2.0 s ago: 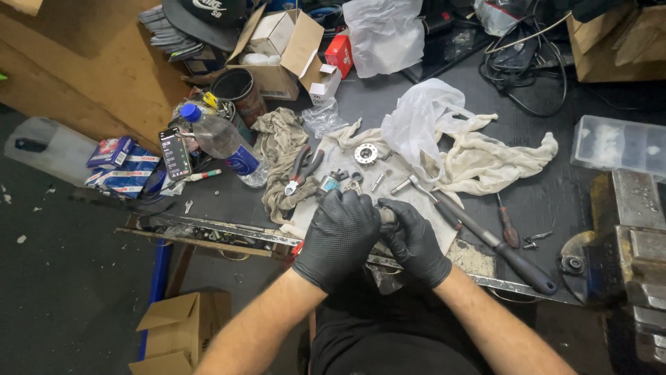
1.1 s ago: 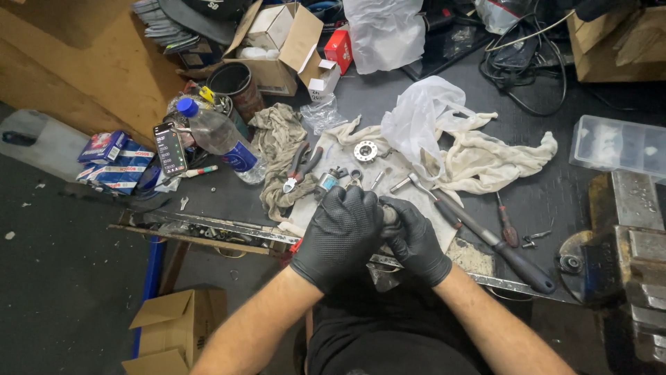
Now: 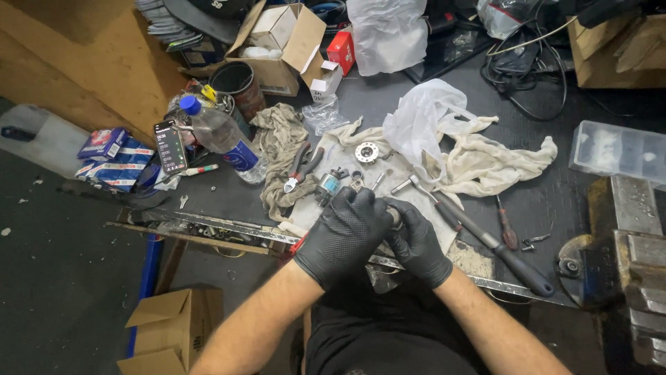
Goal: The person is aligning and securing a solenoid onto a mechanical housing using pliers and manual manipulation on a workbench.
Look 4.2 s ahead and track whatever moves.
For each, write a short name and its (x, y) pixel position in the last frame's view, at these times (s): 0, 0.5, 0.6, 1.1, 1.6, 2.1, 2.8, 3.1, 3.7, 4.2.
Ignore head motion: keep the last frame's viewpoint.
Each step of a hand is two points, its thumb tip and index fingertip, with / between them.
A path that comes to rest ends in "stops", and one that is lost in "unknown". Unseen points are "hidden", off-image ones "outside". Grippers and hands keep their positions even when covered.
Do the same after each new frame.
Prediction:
starter motor with solenoid: (392, 219) (384, 216) (383, 216) (362, 213) (336, 217) (356, 209) (358, 222) (368, 225) (356, 232) (356, 232)
small ratchet wrench with black and red handle: (437, 204) (437, 204) (437, 204) (437, 204) (437, 204) (437, 204) (430, 196) (432, 192) (435, 168) (415, 164)
chrome deep socket: (401, 186) (401, 186) (401, 186) (401, 186) (401, 186) (401, 186) (401, 186) (401, 186) (399, 169) hidden
slim metal driver bit: hidden hidden hidden (351, 193) (308, 186) (340, 191) (343, 218) hidden hidden hidden
left hand: (382, 218)/(380, 221) (370, 197)/(356, 199) (373, 196)/(362, 189) (339, 197)/(343, 198) (289, 186)/(307, 190) (327, 190)/(337, 186) (345, 219)/(345, 215) (344, 216)/(343, 209) (347, 218)/(339, 201) (352, 185)/(348, 175)
right hand: (381, 228)/(385, 202) (368, 233)/(382, 196) (369, 231)/(383, 197) (376, 236)/(377, 204) (352, 237)/(356, 203) (386, 222)/(380, 190) (429, 201)/(429, 192) (422, 201)/(429, 199) (420, 181)/(411, 164) (404, 178)/(390, 161)

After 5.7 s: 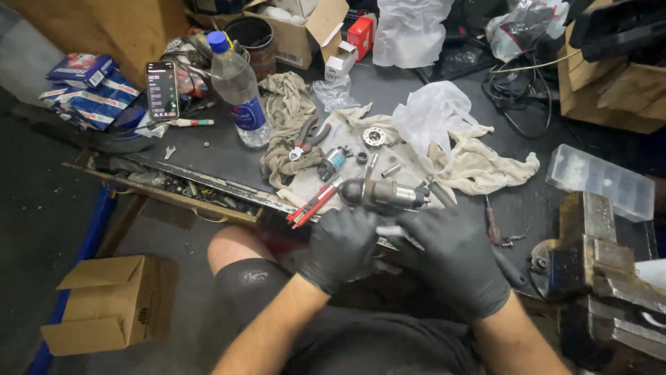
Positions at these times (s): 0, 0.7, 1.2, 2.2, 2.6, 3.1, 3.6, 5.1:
small ratchet wrench with black and red handle: (401, 234) (352, 162) (354, 160) (348, 162) (359, 151) (345, 178) (347, 157) (365, 206)
left hand: (378, 231)/(362, 226) (361, 182)/(354, 180) (367, 174)/(357, 178) (358, 158)/(361, 174) (357, 140)/(363, 165) (339, 174)/(361, 193) (345, 150)/(352, 170) (384, 216)/(375, 203)
right hand: (384, 240)/(394, 223) (375, 211)/(394, 184) (373, 209)/(395, 185) (374, 210)/(395, 187) (375, 206)/(394, 187) (377, 209)/(393, 186) (373, 205)/(388, 183) (379, 219)/(381, 188)

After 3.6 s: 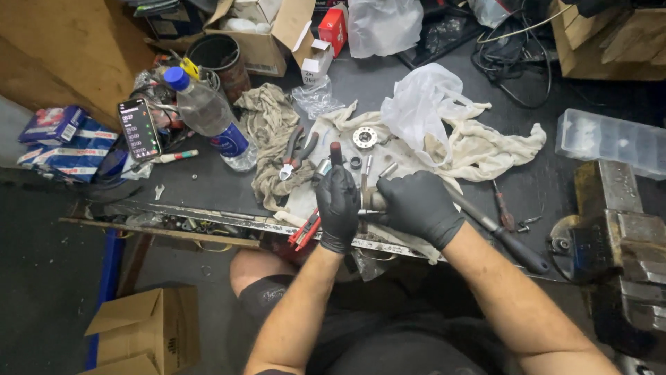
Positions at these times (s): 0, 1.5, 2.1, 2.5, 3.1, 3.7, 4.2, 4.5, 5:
starter motor with solenoid: (376, 202) (383, 211) (384, 215) stops
small ratchet wrench with black and red handle: (337, 172) (365, 222) (355, 218) (342, 200) (336, 191) (334, 164) (336, 161) (331, 162) (334, 177)
left hand: (333, 165)/(345, 186) (386, 233)/(375, 217) (351, 209)/(362, 215) (345, 157)/(356, 166) (336, 180)/(347, 200) (334, 159)/(350, 181) (339, 160)/(345, 171) (339, 161)/(344, 184) (334, 173)/(348, 185)
right hand: (374, 216)/(386, 190) (382, 230)/(379, 198) (384, 231)/(379, 202) (384, 231)/(381, 204) (381, 230)/(382, 204) (385, 231)/(376, 199) stops

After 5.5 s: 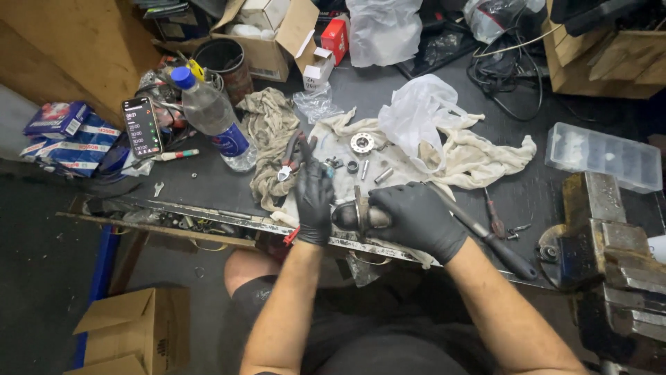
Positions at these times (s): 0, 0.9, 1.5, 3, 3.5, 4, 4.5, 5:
starter motor with solenoid: (373, 216) (393, 210) (401, 198) (388, 200) (390, 197) (392, 199) (388, 204) (390, 206)
small ratchet wrench with black and red handle: (307, 156) (343, 150) stops
slim metal driver bit: (364, 196) (363, 179) stops
left hand: (312, 161)/(320, 158) (376, 189)/(351, 162) (393, 211)/(378, 182) (377, 211)/(356, 157) (383, 205)/(369, 165) (378, 207)/(373, 190) (372, 201)/(371, 170) (377, 208)/(372, 187)
right hand: (375, 233)/(371, 200) (434, 213)/(431, 192) (409, 226)/(416, 168) (391, 226)/(369, 172) (396, 231)/(374, 176) (397, 236)/(373, 179) (399, 242)/(369, 186) (402, 241)/(371, 186)

